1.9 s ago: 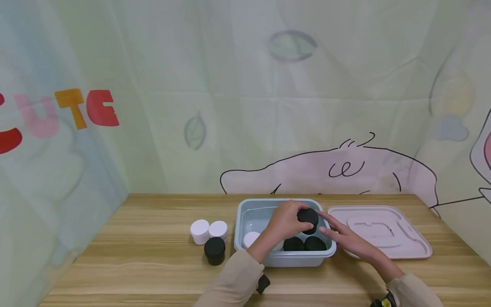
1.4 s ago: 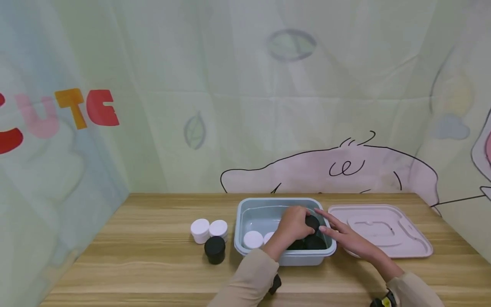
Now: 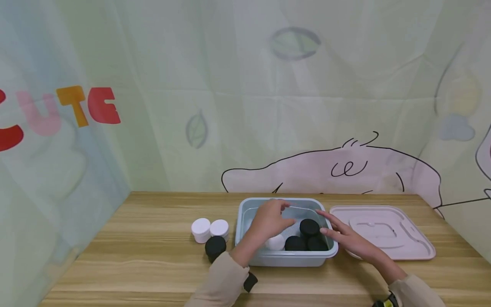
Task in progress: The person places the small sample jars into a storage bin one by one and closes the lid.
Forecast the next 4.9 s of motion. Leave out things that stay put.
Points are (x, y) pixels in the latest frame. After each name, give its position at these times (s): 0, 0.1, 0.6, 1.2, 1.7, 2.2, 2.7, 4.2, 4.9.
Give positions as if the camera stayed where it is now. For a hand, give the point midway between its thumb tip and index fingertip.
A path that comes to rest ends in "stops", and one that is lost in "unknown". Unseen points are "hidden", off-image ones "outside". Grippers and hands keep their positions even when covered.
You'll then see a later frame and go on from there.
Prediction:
white sample jar: (201, 230) (201, 230) (201, 230) (202, 230) (201, 229) (197, 221) (216, 210) (291, 224) (293, 228)
left hand: (283, 212) (274, 210) (220, 207) (197, 221) (197, 224) (193, 215) (211, 205) (284, 220) (284, 225)

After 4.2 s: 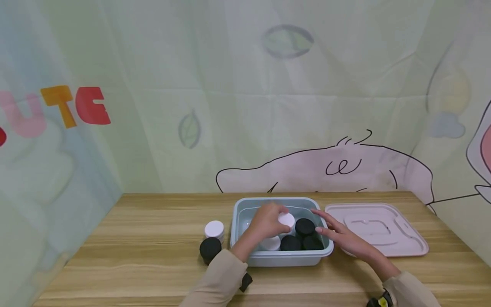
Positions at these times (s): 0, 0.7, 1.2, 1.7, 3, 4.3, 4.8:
black sample jar: (211, 250) (211, 250) (211, 250) (211, 250) (210, 251) (206, 230) (221, 217)
left hand: (280, 219) (280, 225) (278, 222) (253, 209) (205, 244) (201, 224) (215, 211)

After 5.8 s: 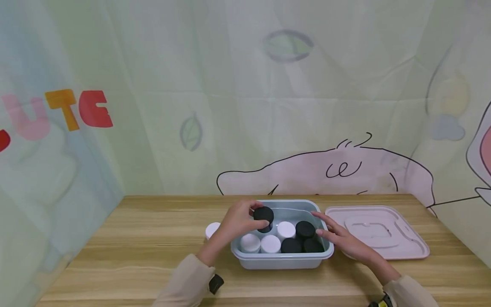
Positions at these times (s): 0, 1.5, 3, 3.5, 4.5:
black sample jar: (263, 219) (269, 227) stops
white sample jar: (213, 231) (213, 231) (213, 231) (214, 234) (215, 217)
left hand: (257, 214) (260, 224) (208, 221) (208, 229) (210, 211)

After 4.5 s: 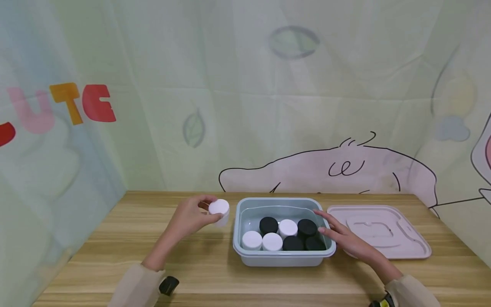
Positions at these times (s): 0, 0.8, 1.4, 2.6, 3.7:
white sample jar: (219, 212) (250, 209) (252, 213) (252, 220) (254, 221)
left hand: (212, 208) (242, 205) (244, 210) (243, 221) (243, 220)

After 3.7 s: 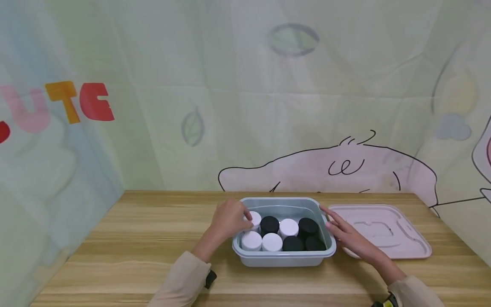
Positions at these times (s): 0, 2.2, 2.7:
pale pink bin lid: (377, 231) (377, 231) (389, 231)
left hand: (243, 220) (346, 227) (350, 228)

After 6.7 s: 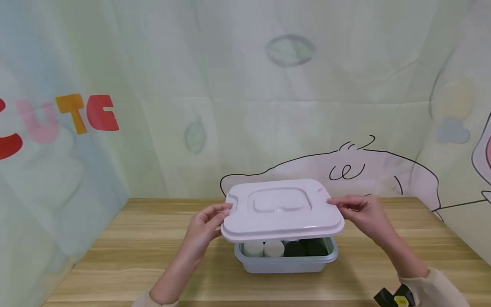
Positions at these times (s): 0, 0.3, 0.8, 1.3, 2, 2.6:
pale pink bin lid: hidden (282, 212) (282, 217) (284, 222) (286, 228) (287, 231)

